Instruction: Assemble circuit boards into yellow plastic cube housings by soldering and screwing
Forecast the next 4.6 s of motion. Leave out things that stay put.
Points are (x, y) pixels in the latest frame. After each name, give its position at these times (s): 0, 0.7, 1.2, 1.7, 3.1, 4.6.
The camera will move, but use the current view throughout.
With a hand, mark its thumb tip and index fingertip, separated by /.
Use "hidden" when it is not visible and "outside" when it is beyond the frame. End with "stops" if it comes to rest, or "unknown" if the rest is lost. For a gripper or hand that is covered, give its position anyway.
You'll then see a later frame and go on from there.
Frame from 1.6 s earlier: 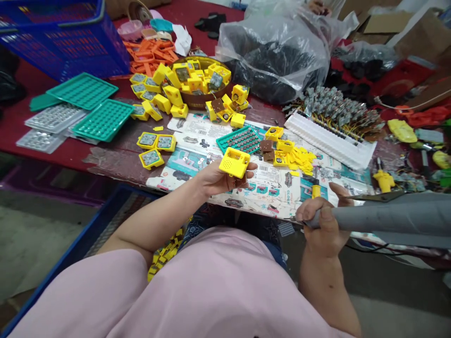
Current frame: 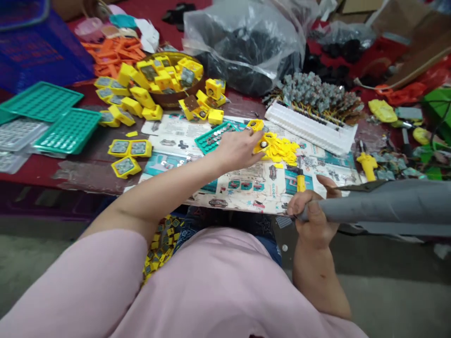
grey electric screwdriver: (386, 207) (360, 199) (360, 192) (348, 198) (361, 204) (370, 193)
yellow cube housing with loose board: hidden hidden (188, 88) (247, 190) (242, 167) (253, 147)
left hand: (262, 155)/(260, 136) (204, 117)/(205, 100) (178, 77)/(201, 96) (250, 203)/(241, 176) (240, 155)/(247, 168) (204, 87)/(222, 101)
right hand: (309, 202)/(321, 180) (303, 195)/(314, 174) (295, 192)/(307, 169) (295, 196)/(303, 175) (301, 201)/(311, 178) (299, 194)/(309, 172)

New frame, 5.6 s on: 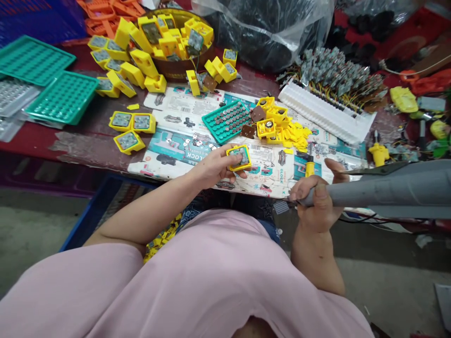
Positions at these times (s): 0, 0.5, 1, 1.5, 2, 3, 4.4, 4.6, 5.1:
grey electric screwdriver: (386, 189) (382, 188) (379, 188) (378, 188) (376, 188) (376, 188) (375, 188) (369, 191) (367, 187)
yellow cube with flashing lights: (238, 158) (238, 164) (238, 167) (239, 171) (241, 170) (244, 168) (230, 164) (217, 172) (184, 195)
left hand: (249, 159)/(245, 154) (254, 171)/(244, 160) (250, 163)/(245, 162) (250, 170)/(248, 166) (244, 168)/(248, 164) (252, 180)/(251, 160) (238, 175)/(238, 158) (217, 178)/(216, 177) (178, 195)/(188, 182)
right hand: (317, 187)/(324, 165) (315, 185)/(328, 163) (314, 186)/(322, 167) (314, 186)/(322, 166) (313, 186)/(323, 165) (313, 186)/(323, 162) (313, 185)/(326, 163) (312, 185)/(324, 162) (308, 182)/(319, 160)

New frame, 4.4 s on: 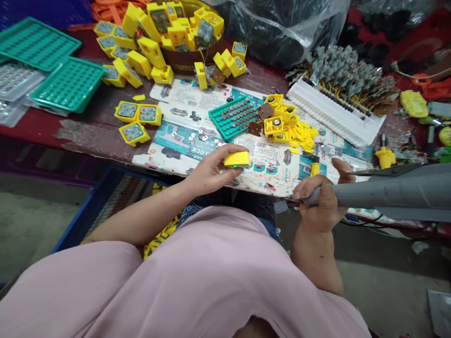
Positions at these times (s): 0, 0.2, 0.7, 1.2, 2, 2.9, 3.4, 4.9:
grey electric screwdriver: (388, 191) (381, 194) (379, 189) (399, 184) (417, 187) (402, 196) (395, 199) (385, 194)
yellow cube with flashing lights: (237, 160) (224, 168) (187, 189) hidden hidden hidden hidden hidden
left hand: (244, 171)/(244, 154) (223, 174)/(223, 173) (181, 188)/(192, 176) (173, 222)/(172, 225) unknown
right hand: (322, 185)/(336, 163) (320, 185)/(334, 163) (317, 182)/(329, 160) (322, 178)/(332, 156) (334, 176)/(345, 156) (338, 187)/(344, 164) (339, 187)/(347, 166) (333, 186)/(349, 165)

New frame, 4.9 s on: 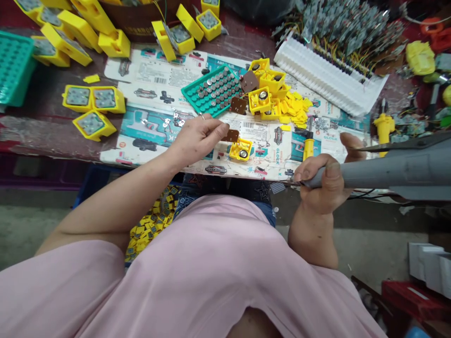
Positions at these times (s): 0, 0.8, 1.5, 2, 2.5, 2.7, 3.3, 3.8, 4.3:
grey electric screwdriver: (388, 170) (392, 171) (405, 167) (401, 169) (392, 170) (390, 171) (387, 170) (387, 170) (388, 165)
yellow cube housing with loose board: (241, 150) (242, 150) (243, 139) (242, 141) (241, 160) (244, 160) (249, 161) stops
left hand: (228, 125)/(218, 141) (225, 142)/(230, 131) (236, 122)/(257, 137) (237, 122)/(257, 139) (244, 169)/(244, 153) (241, 161)/(237, 157) (238, 152)/(235, 155) (243, 150)/(238, 152) (243, 153)/(240, 157)

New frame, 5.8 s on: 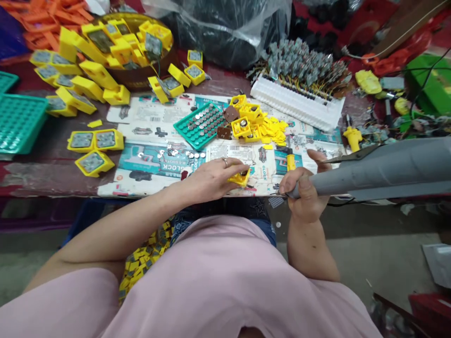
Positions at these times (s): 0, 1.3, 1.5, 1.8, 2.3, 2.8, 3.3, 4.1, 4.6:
grey electric screwdriver: (377, 175) (365, 168) (363, 166) (359, 173) (362, 181) (358, 180) (352, 182) (312, 150) (318, 146)
yellow cube housing with loose board: (240, 177) (266, 138) (266, 138) (266, 138) (266, 138) (266, 138) (266, 138) hidden hidden
yellow cube with circuit board: (179, 75) (179, 75) (187, 70) (218, 139) (231, 165) (232, 173) (236, 179) stops
left hand: (236, 181)/(247, 166) (190, 75)/(188, 58) (199, 85)/(184, 39) (205, 123)/(223, 131) (231, 182)/(225, 149) (230, 185)/(223, 144) (240, 186)/(251, 151) (239, 189)/(240, 154) (238, 188)/(241, 156)
right hand: (299, 177)/(310, 153) (298, 171)/(307, 151) (296, 171)/(304, 150) (293, 175)/(304, 152) (296, 182)/(308, 158) (294, 182)/(307, 157) (295, 181)/(306, 156) (255, 153)/(267, 114) (251, 140)/(267, 109)

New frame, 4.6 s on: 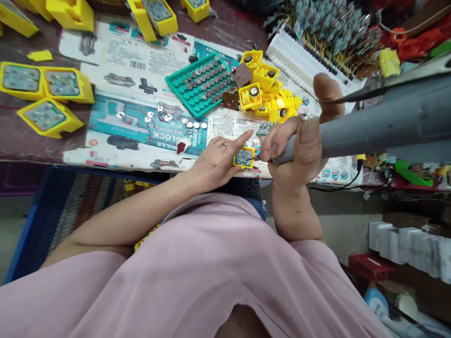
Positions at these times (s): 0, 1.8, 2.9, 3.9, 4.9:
grey electric screwdriver: (373, 127) (438, 92) outside (417, 160) (429, 162)
yellow cube with circuit board: (244, 158) (244, 159) (240, 157) (280, 92) (280, 92)
yellow cube with circuit board: (161, 15) (161, 15) (161, 15) hidden (230, 115)
left hand: (241, 168)/(251, 131) (239, 165)/(249, 141) (244, 163)/(253, 137) (175, 22)/(182, 10) (220, 100)/(244, 96)
right hand: (288, 109)/(306, 71) (275, 110)/(254, 98) (339, 135)/(350, 111) (331, 152)/(346, 131) (322, 156)/(338, 135)

